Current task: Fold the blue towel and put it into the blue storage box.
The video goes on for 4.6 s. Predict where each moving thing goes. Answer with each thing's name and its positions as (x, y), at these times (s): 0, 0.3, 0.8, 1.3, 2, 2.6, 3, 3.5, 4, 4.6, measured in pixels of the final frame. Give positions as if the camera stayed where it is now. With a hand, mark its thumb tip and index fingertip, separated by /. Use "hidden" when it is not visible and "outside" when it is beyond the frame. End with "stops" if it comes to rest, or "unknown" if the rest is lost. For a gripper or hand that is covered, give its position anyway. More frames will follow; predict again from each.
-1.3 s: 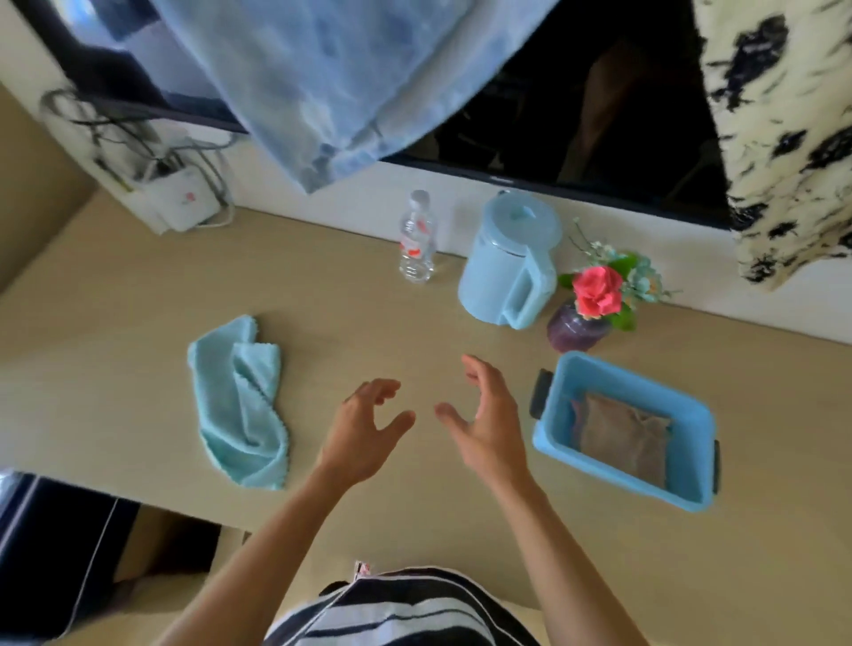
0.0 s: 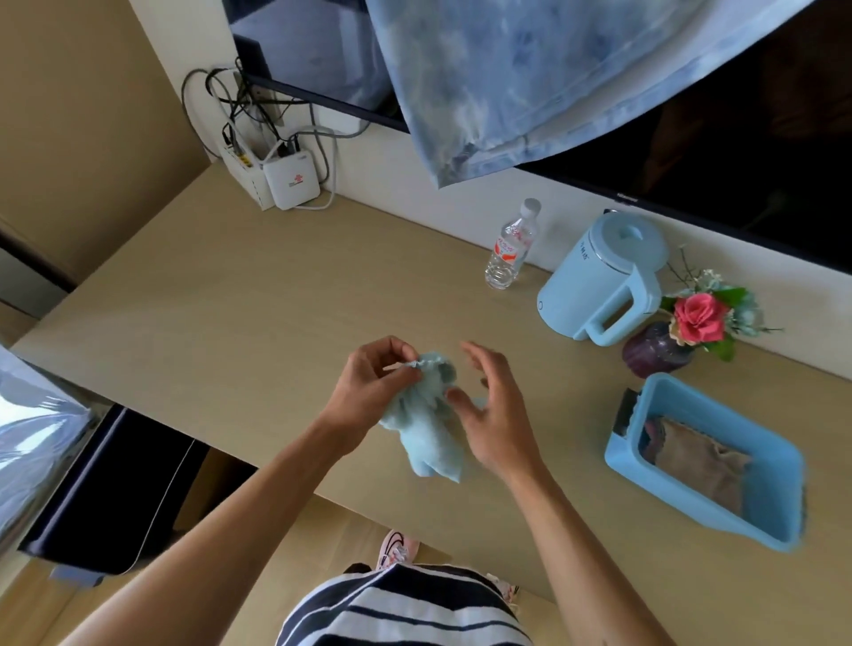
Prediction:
light blue towel: (426, 416) (461, 428) (489, 366) (498, 345) (461, 407) (455, 418) (454, 417) (457, 414) (455, 440) (472, 434)
left hand: (421, 371)/(419, 368) (482, 375)/(473, 356) (459, 299)/(472, 296) (427, 271)/(433, 270) (382, 435)/(389, 432) (400, 374)/(398, 374) (394, 373)/(397, 352) (443, 444)/(448, 392) (429, 514)/(447, 488) (445, 476)/(441, 475)
right hand: (450, 393)/(461, 343) (474, 387)/(470, 375) (537, 358)/(530, 364) (593, 312)/(592, 322) (517, 488)/(511, 485) (529, 410)/(525, 409) (530, 399)/(538, 381) (481, 453)/(490, 408) (482, 537)/(482, 482) (480, 474)/(496, 497)

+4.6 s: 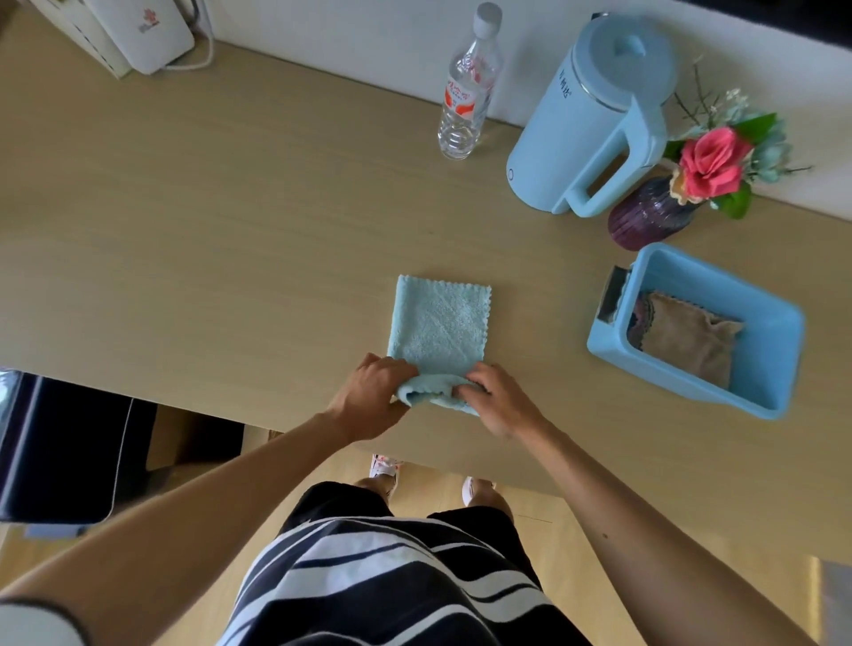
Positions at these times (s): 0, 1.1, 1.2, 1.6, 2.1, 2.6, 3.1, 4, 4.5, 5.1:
light blue towel: (439, 344) (441, 328) (439, 332) (436, 336) (425, 336) (432, 341) (493, 318) (715, 333) (694, 341) (683, 341)
left hand: (413, 393)/(410, 392) (406, 331)/(404, 288) (403, 338)/(402, 289) (402, 364)/(425, 306) (414, 373)/(408, 320) (427, 329)/(419, 296) (483, 325)/(487, 302) (685, 341)/(695, 301) (669, 372)/(673, 317) (671, 373)/(681, 310)
right hand: (451, 388)/(471, 407) (476, 331)/(484, 332) (476, 336)/(484, 335) (468, 339)/(480, 322) (429, 379)/(449, 330) (471, 382)/(507, 342) (507, 353)/(550, 319) (751, 366)/(749, 324) (743, 371)/(730, 348) (712, 358)/(714, 321)

